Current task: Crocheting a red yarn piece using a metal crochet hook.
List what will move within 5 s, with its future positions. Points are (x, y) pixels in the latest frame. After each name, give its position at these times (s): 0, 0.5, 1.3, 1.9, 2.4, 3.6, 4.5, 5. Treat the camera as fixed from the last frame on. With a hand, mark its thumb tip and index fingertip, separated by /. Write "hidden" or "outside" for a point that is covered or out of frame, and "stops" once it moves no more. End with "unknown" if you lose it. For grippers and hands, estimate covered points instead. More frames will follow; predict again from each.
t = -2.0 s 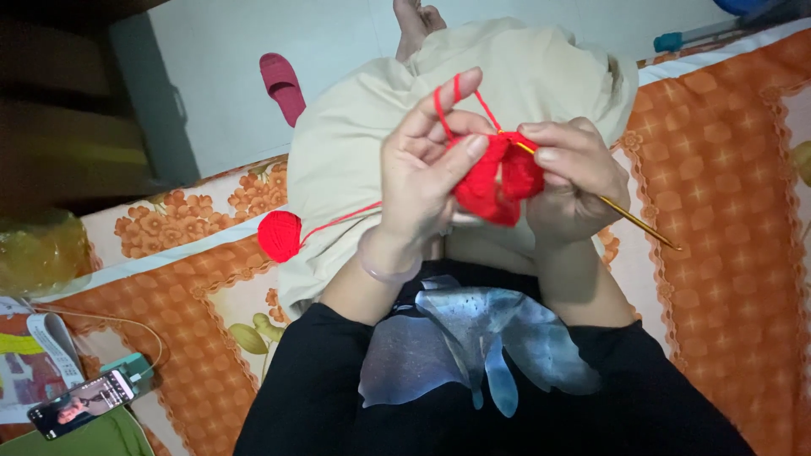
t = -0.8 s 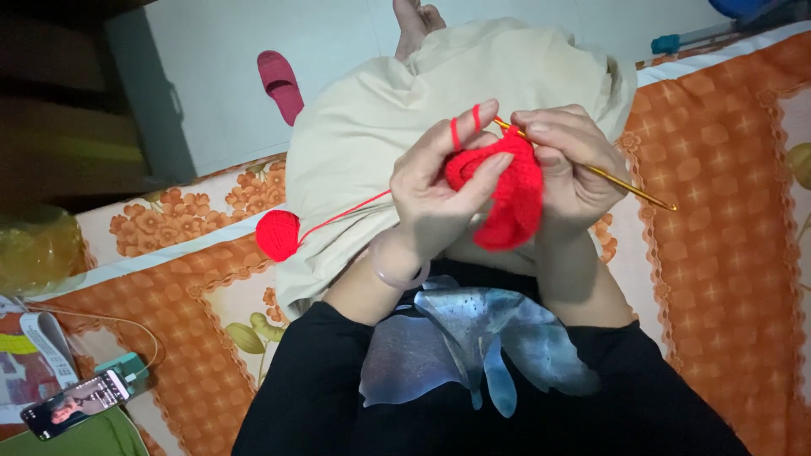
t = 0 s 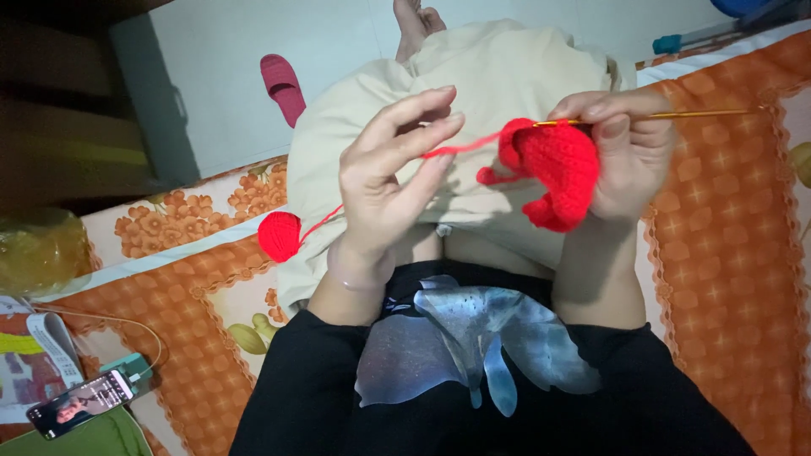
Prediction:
gold metal crochet hook: (646, 117) (670, 130) (652, 132) (701, 118) (596, 137) (652, 136) (633, 133) (600, 150)
red crocheted piece: (553, 167) (559, 165) (544, 171) (576, 149) (521, 168) (540, 153) (521, 161) (507, 157)
left hand: (446, 147)/(455, 121) (488, 162)/(456, 91) (477, 162)/(482, 179) (449, 147)/(425, 69) (279, 88)/(249, 18) (394, 194)/(438, 152) (486, 171)/(481, 105) (491, 140)/(486, 104)
right hand: (616, 114)/(591, 117) (627, 121)/(604, 118) (606, 130)/(590, 125) (654, 104)/(630, 105) (569, 137)/(523, 153) (583, 123)/(568, 115) (563, 128)/(549, 120) (545, 139)/(521, 131)

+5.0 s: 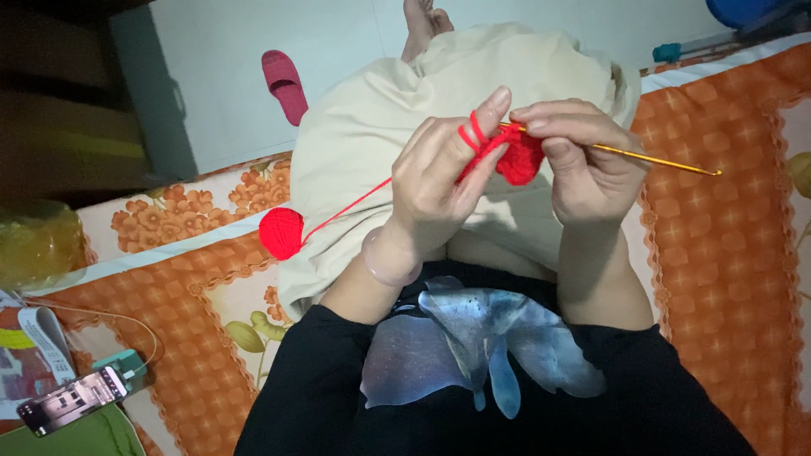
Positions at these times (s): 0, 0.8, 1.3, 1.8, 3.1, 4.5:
gold metal crochet hook: (611, 149) (570, 146) (578, 127) (567, 123) (613, 154) (645, 142)
red crocheted piece: (517, 155) (506, 162) (518, 148) (501, 161) (478, 207) (529, 153)
left hand: (500, 138)/(499, 101) (490, 144)/(464, 81) (497, 139)/(499, 114) (490, 138)/(466, 76) (478, 175)/(499, 116) (450, 127)/(463, 118)
right hand: (556, 137)/(532, 130) (560, 142)/(553, 121) (555, 115)/(554, 92) (550, 118)/(536, 101) (562, 150)/(543, 154) (600, 122)/(581, 118)

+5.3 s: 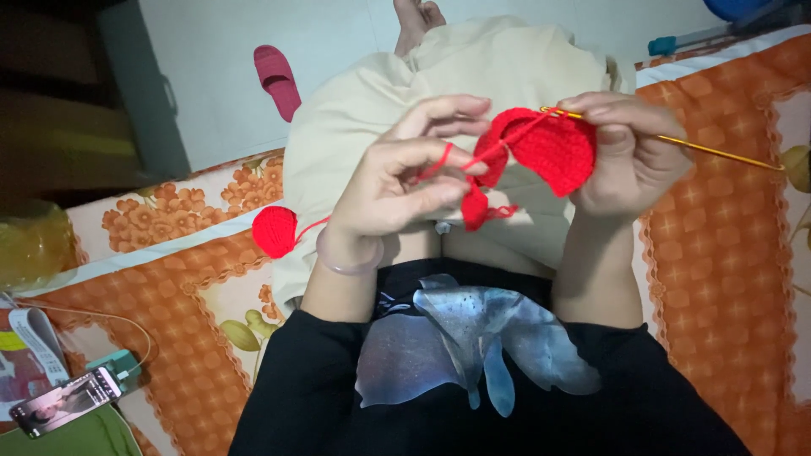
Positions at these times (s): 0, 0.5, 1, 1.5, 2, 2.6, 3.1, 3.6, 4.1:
gold metal crochet hook: (661, 138) (683, 144) (670, 130) (587, 123) (598, 119) (588, 140) (596, 120) (612, 123) (621, 149)
red crocheted piece: (542, 149) (558, 154) (557, 163) (502, 176) stops
left hand: (462, 193)/(482, 172) (525, 198)/(548, 106) (529, 168)/(538, 99) (490, 147)/(469, 80) (479, 144)/(462, 83) (488, 150)/(461, 72) (484, 151)/(474, 81) (480, 151)/(473, 87) (478, 144)/(475, 87)
right hand: (613, 118)/(595, 117) (634, 128)/(617, 118) (637, 125)/(613, 120) (566, 122)/(543, 123) (568, 121)/(547, 122) (547, 140)/(528, 135) (566, 125)/(545, 126) (571, 128)/(552, 131) (550, 143)/(532, 137)

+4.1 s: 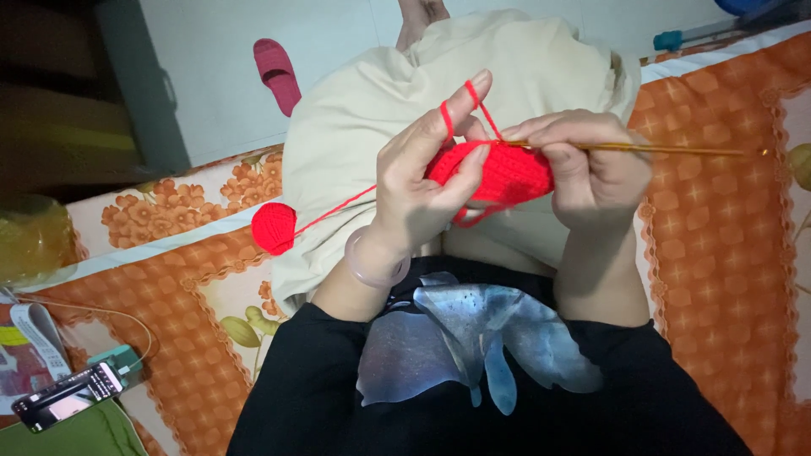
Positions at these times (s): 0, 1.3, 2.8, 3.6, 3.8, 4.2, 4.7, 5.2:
gold metal crochet hook: (627, 148) (611, 107) (565, 177) (570, 177) (572, 173) (571, 128) (583, 149) (563, 176)
red crocheted piece: (498, 175) (503, 172) (499, 166) (478, 159) (475, 159) (487, 167) (495, 172) (479, 170)
left hand: (479, 142)/(477, 84) (484, 142)/(457, 60) (497, 137)/(437, 61) (466, 129)/(426, 62) (465, 125)/(427, 56) (486, 142)/(450, 58) (499, 153)/(470, 75) (487, 145)/(452, 78)
right hand: (554, 142)/(535, 135) (568, 117)/(548, 118) (534, 139)/(533, 126) (532, 155)/(524, 150) (533, 154)/(522, 148) (551, 127)/(530, 119) (540, 139)/(527, 131) (511, 153)/(514, 148)

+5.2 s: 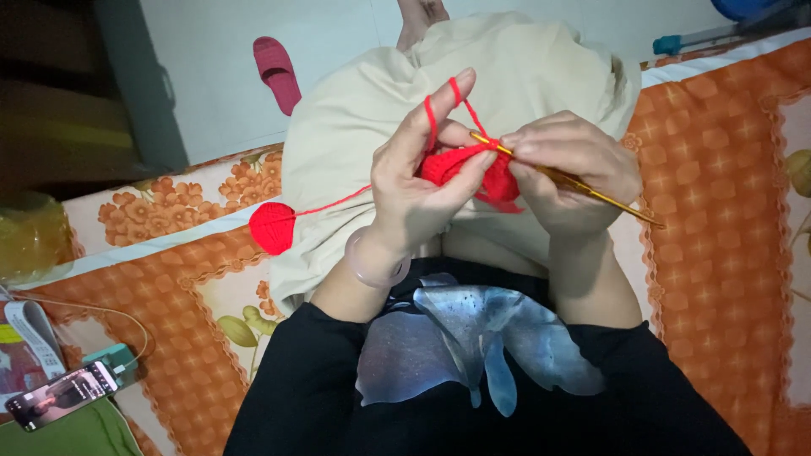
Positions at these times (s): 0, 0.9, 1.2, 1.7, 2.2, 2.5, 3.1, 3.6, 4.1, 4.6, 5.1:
gold metal crochet hook: (566, 180) (539, 120) (561, 130) (530, 118) (574, 145) (596, 150) (576, 132) (591, 141) (564, 146) (581, 123) (571, 121)
red crocheted piece: (482, 174) (495, 157) (494, 158) (488, 153) (484, 163) (481, 178) (483, 170) (480, 179) (483, 181) (499, 170) (493, 170)
left hand: (490, 148)/(456, 80) (489, 127)/(472, 97) (490, 131)/(466, 88) (482, 123)/(469, 92) (484, 144)/(456, 84) (481, 153)/(474, 84) (489, 141)/(478, 87) (489, 152)/(487, 94) (499, 153)/(497, 98) (485, 148)/(489, 101) (482, 140)/(483, 98)
right hand: (514, 156)/(518, 151) (536, 112)/(532, 89) (542, 123)/(534, 102) (527, 106)/(523, 90) (536, 135)/(525, 125) (547, 137)/(538, 133) (538, 130)/(519, 126) (546, 135)/(521, 133) (521, 144)/(504, 139) (553, 120)/(530, 122) (548, 124)/(524, 125)

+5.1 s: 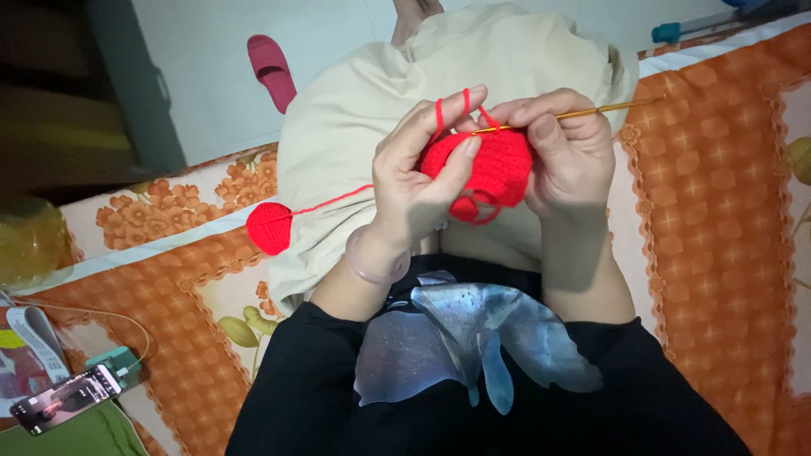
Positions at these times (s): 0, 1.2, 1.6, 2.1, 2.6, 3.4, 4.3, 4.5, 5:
gold metal crochet hook: (564, 115) (608, 152) (607, 141) (573, 177) (571, 163) (581, 160) (578, 122) (564, 124) (584, 137)
left hand: (473, 136)/(474, 94) (467, 133)/(476, 102) (465, 134)/(474, 103) (474, 136)/(458, 95) (496, 146)/(483, 93) (465, 128)/(462, 103) (487, 139)/(477, 105) (490, 133)/(480, 100) (491, 145)/(486, 107)
right hand: (540, 118)/(517, 120) (536, 134)/(517, 131) (534, 131)/(516, 132) (532, 145)/(512, 135) (544, 146)/(528, 130) (545, 149)/(519, 143) (558, 119)/(529, 118) (542, 119)/(524, 127) (545, 131)/(528, 128)

